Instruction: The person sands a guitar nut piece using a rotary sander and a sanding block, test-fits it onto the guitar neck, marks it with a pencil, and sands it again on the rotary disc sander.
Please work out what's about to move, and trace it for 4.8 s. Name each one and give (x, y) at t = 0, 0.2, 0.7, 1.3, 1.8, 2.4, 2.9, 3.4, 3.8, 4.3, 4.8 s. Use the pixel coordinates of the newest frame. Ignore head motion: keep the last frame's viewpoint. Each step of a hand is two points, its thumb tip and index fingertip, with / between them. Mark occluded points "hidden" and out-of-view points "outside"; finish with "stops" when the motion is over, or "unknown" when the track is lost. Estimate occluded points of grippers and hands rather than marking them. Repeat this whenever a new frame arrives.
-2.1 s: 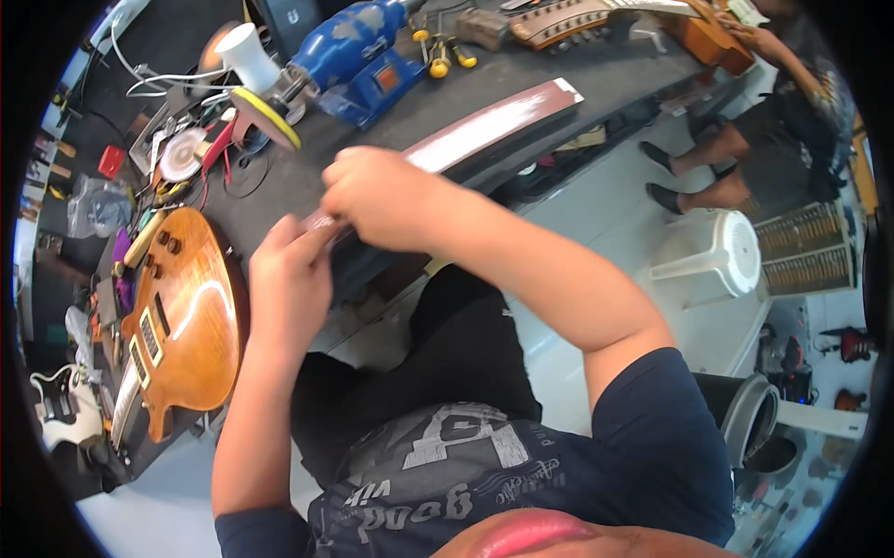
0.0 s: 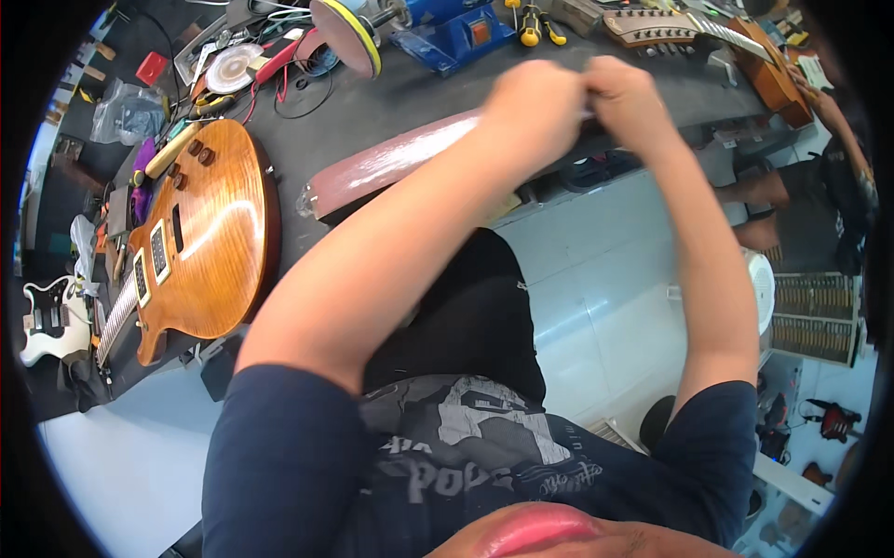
small white guitar nut: hidden hidden hidden hidden hidden hidden hidden hidden hidden (308, 232) (231, 364)
left hand: (545, 111)/(548, 102) (326, 207)/(340, 192) (578, 109)/(582, 99) (579, 103)/(588, 96) (354, 193)/(372, 178) (350, 192)/(371, 172) (600, 95)/(599, 92) (462, 128)/(485, 118) (473, 131)/(492, 115) (278, 256)/(284, 236) (220, 396)/(212, 355)
right hand: (583, 90)/(572, 85) (366, 181)/(366, 180) (615, 91)/(600, 81) (621, 90)/(608, 79) (386, 173)/(383, 175) (381, 176)/(382, 178) (627, 86)/(614, 74) (512, 114)/(492, 110) (525, 112)/(507, 106) (332, 216)/(324, 207) (227, 345)/(224, 332)

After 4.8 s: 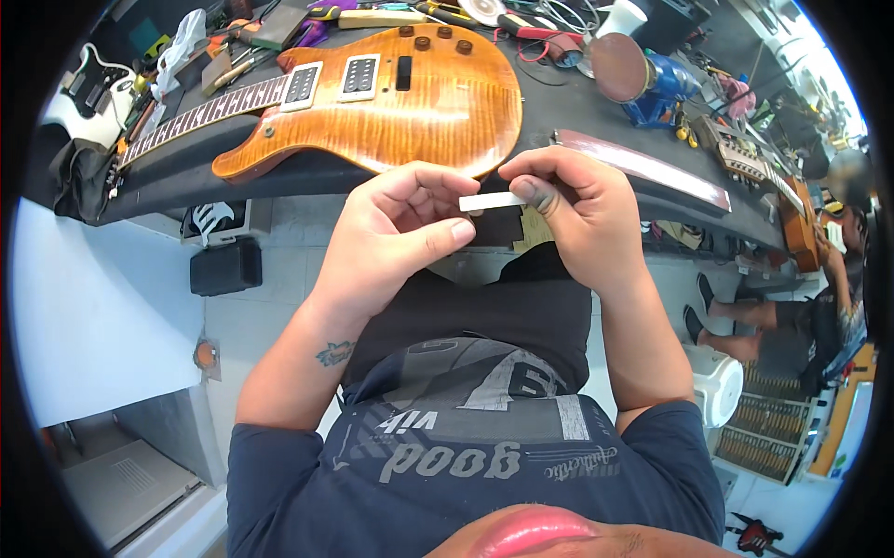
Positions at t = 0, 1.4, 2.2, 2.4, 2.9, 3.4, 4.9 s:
small white guitar nut: (492, 201) (121, 165) (124, 157) (125, 155) (128, 154) (126, 160) (135, 149)
left hand: (466, 221)/(472, 181) (120, 168)/(119, 165) (124, 165)/(121, 160) (126, 163)/(124, 157) (129, 169)/(127, 154) (124, 200)/(105, 188) (320, 272)/(336, 265)
right hand: (512, 182)/(507, 171) (545, 149)/(560, 119) (281, 124)/(276, 108) (260, 130)/(250, 114) (355, 178)/(349, 150) (185, 140)/(172, 130) (139, 157)/(134, 146)

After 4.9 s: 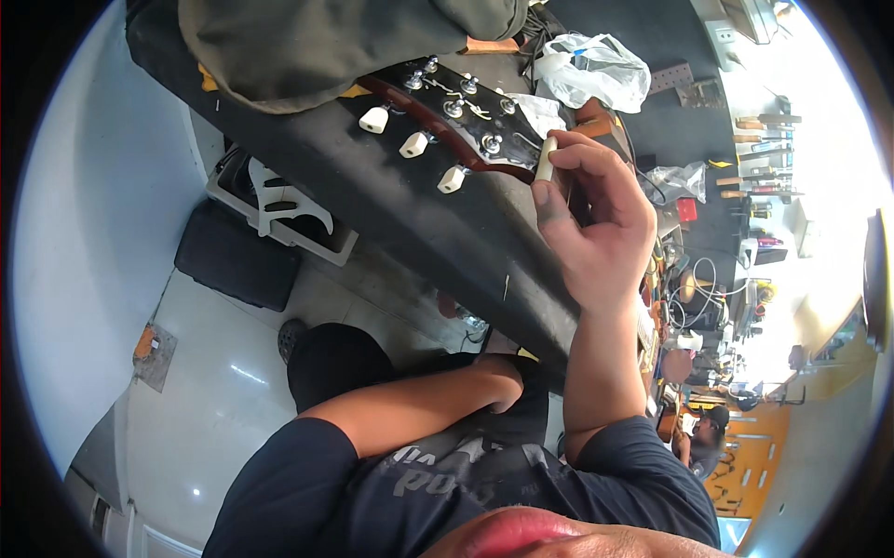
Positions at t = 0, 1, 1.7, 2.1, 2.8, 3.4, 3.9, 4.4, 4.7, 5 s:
small white guitar nut: (546, 159) (543, 160) (542, 159) (537, 158) (540, 154) (528, 157) (535, 159) (533, 160) (554, 161) (554, 161)
left hand: (487, 402)/(489, 394) (485, 401)/(489, 400) (485, 402)/(487, 400) (481, 401)/(483, 399) (478, 398)/(503, 387) (526, 384)/(532, 362) (495, 366)/(499, 365) (506, 397)/(519, 367) (483, 384)/(490, 363) (454, 400)/(452, 383)
right hand: (540, 189)/(556, 157) (531, 197)/(554, 160) (530, 190)/(554, 162) (521, 187)/(560, 144) (522, 178)/(582, 132) (510, 181)/(536, 156) (513, 175)/(535, 156) (500, 175)/(524, 144) (501, 177)/(551, 123) (595, 290)/(628, 267)

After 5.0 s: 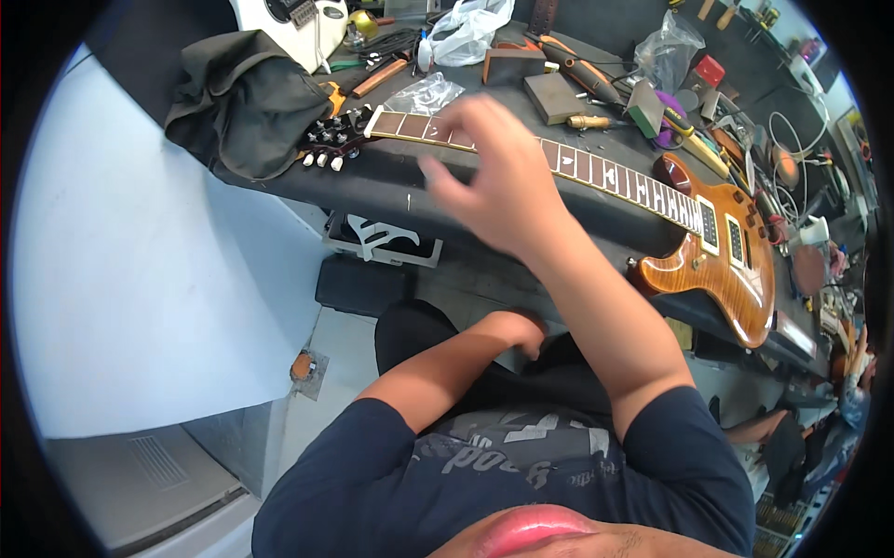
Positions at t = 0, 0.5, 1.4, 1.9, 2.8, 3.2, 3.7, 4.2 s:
left hand: (533, 357)/(537, 343) (373, 150)/(361, 106) (369, 141)/(367, 110) (372, 140)/(370, 112) (357, 144)/(363, 115) (359, 150)/(359, 114) (450, 181)/(436, 173) (495, 236)/(485, 234)
right hand: (436, 169)/(449, 137) (494, 249)/(507, 243) (491, 251)/(505, 246) (490, 249)/(501, 241) (491, 254)/(502, 244) (491, 256)/(501, 244) (490, 267)/(506, 254) (491, 286)/(497, 272)

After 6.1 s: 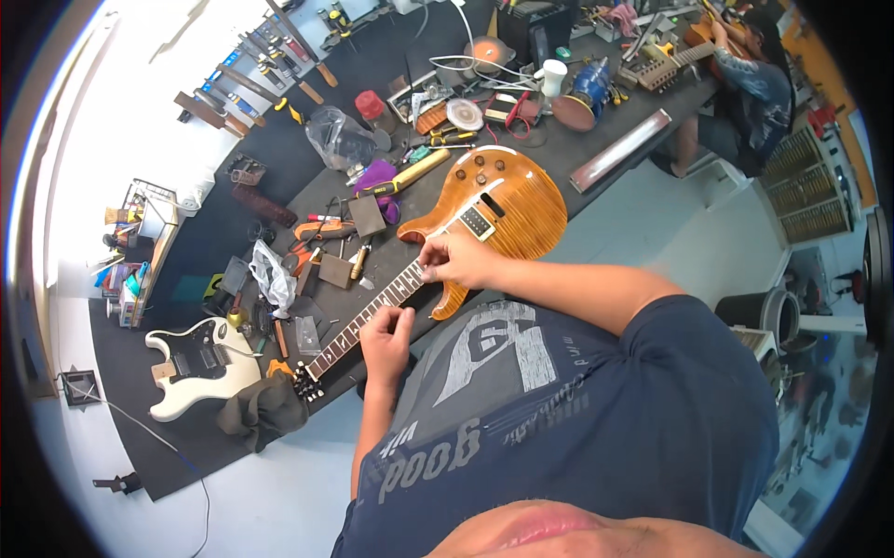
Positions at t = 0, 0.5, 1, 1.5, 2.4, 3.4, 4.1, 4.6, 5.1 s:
yellow pencil: hidden hidden hidden hidden hidden hidden hidden (625, 45) (745, 167)
left hand: (407, 309)/(404, 318) (328, 369)/(327, 380) (380, 358)/(375, 367) (448, 246)/(441, 253) (460, 318)/(452, 319) (641, 49)/(637, 46) (591, 19)/(584, 18) (609, 26)/(613, 34) (746, 166)/(736, 162)
right hand: (423, 279)/(424, 268) (396, 324)/(388, 313) (388, 299)/(405, 297) (476, 245)/(470, 233) (464, 287)/(465, 278) (707, 179)/(704, 179) (717, 126)/(714, 129) (706, 101)/(702, 99) (707, 95)/(719, 136)

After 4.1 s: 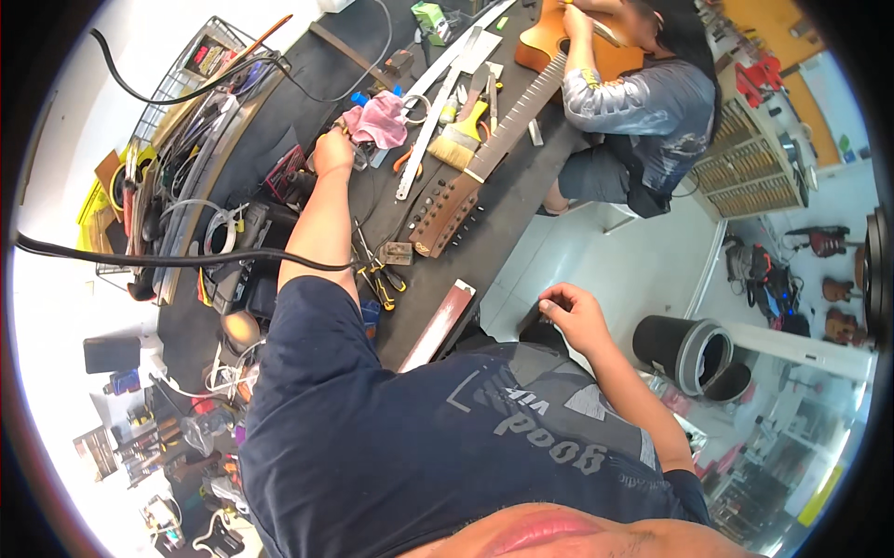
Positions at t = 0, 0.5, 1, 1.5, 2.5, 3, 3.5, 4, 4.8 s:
yellow pencil: hidden (314, 370) (444, 557) outside (282, 514) (282, 519) (284, 526) stops
left hand: (347, 134)/(341, 132) (278, 373)/(293, 365) outside outside (304, 547)/(298, 545) (298, 537)/(292, 535) stops
right hand: (541, 304)/(540, 302) (499, 318)/(493, 310) (392, 512)/(412, 538) outside (285, 516)/(280, 511) (283, 519)/(281, 513) (283, 526)/(286, 522) stops

